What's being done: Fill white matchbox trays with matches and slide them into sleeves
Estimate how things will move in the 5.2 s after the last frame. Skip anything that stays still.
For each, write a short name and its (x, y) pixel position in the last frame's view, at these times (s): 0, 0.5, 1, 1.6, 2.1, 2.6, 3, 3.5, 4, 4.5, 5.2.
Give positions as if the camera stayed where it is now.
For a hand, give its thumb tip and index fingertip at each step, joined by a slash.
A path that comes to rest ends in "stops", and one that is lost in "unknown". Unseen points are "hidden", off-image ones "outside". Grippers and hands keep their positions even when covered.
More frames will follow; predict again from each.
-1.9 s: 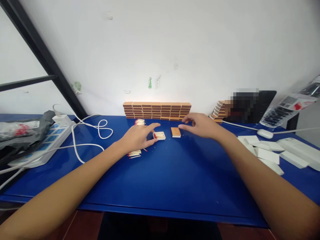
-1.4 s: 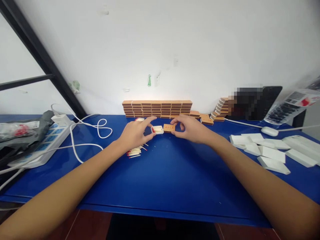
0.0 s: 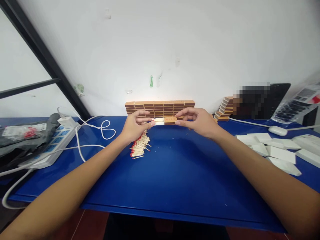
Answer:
orange matchbox sleeve: (170, 121) (170, 118) (171, 119) (171, 116) (170, 117) (171, 115) (171, 116) (169, 116) (162, 123) stops
left hand: (156, 123)/(150, 114) (156, 121)/(149, 114) (156, 123)/(149, 114) (156, 123)/(149, 115) (155, 121)/(148, 114) (155, 121)/(148, 114) (155, 124)/(148, 115) (154, 122)/(147, 114) (158, 128)/(152, 120) (156, 118)/(155, 121) (163, 129)/(159, 121)
right hand: (175, 122)/(177, 118) (175, 120)/(177, 117) (177, 119)/(179, 116) (177, 119)/(179, 115) (177, 118)/(180, 115) (178, 118)/(180, 114) (178, 118)/(179, 114) (175, 120)/(177, 116) (169, 128)/(168, 121) (170, 123)/(166, 117) (169, 122)/(170, 116)

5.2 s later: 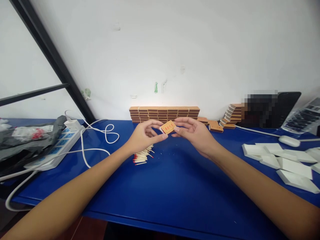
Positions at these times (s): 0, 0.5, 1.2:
orange matchbox sleeve: (168, 127) (169, 134) (169, 132)
left hand: (167, 135)/(164, 127) (170, 136)/(167, 133) (169, 140)/(167, 129)
right hand: (174, 128)/(175, 122) (167, 134)/(170, 128) (170, 129)/(171, 133)

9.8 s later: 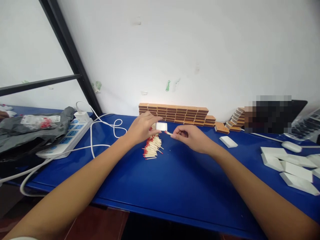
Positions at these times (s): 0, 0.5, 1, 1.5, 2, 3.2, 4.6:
white matchbox tray: (162, 127) (168, 132) (168, 131) (169, 130) (170, 130) (170, 129) (166, 125)
left hand: (160, 131)/(163, 119) (167, 138)/(170, 124) (167, 137)/(169, 121) (169, 136)/(169, 121) (170, 137)/(168, 123) (170, 137)/(168, 123) (165, 130)/(163, 118)
right hand: (170, 135)/(174, 139) (173, 133)/(175, 135) (173, 133)/(173, 135) (173, 130)/(172, 132) (175, 128)/(174, 131) (176, 131)/(173, 131) (165, 151)/(158, 146)

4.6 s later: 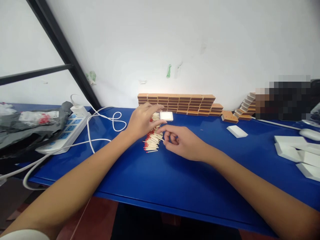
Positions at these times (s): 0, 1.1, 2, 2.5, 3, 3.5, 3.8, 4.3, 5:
white matchbox tray: (166, 116) (167, 117) (168, 120) (170, 122) (167, 116) stops
left hand: (166, 121)/(163, 108) (166, 121)/(163, 109) (168, 127)/(165, 112) (170, 130)/(168, 115) (165, 120)/(162, 109) (166, 121)/(163, 110) (167, 124)/(164, 111) stops
right hand: (166, 144)/(158, 138) (160, 145)/(159, 146) (176, 122)/(176, 124) (176, 124)/(175, 124) (165, 139)/(165, 140) (165, 145)/(164, 146) (159, 154)/(159, 153) (156, 154)/(156, 155) (166, 134)/(169, 138)

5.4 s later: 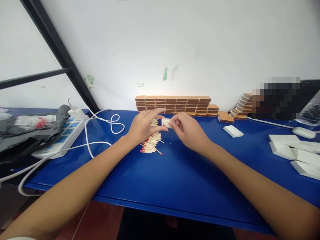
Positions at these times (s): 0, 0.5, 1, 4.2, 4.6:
left hand: (168, 131)/(166, 110) (165, 127)/(164, 108) (164, 124)/(162, 106) stops
right hand: (172, 123)/(172, 125) (171, 126)/(170, 127) (153, 153)/(154, 156) unknown

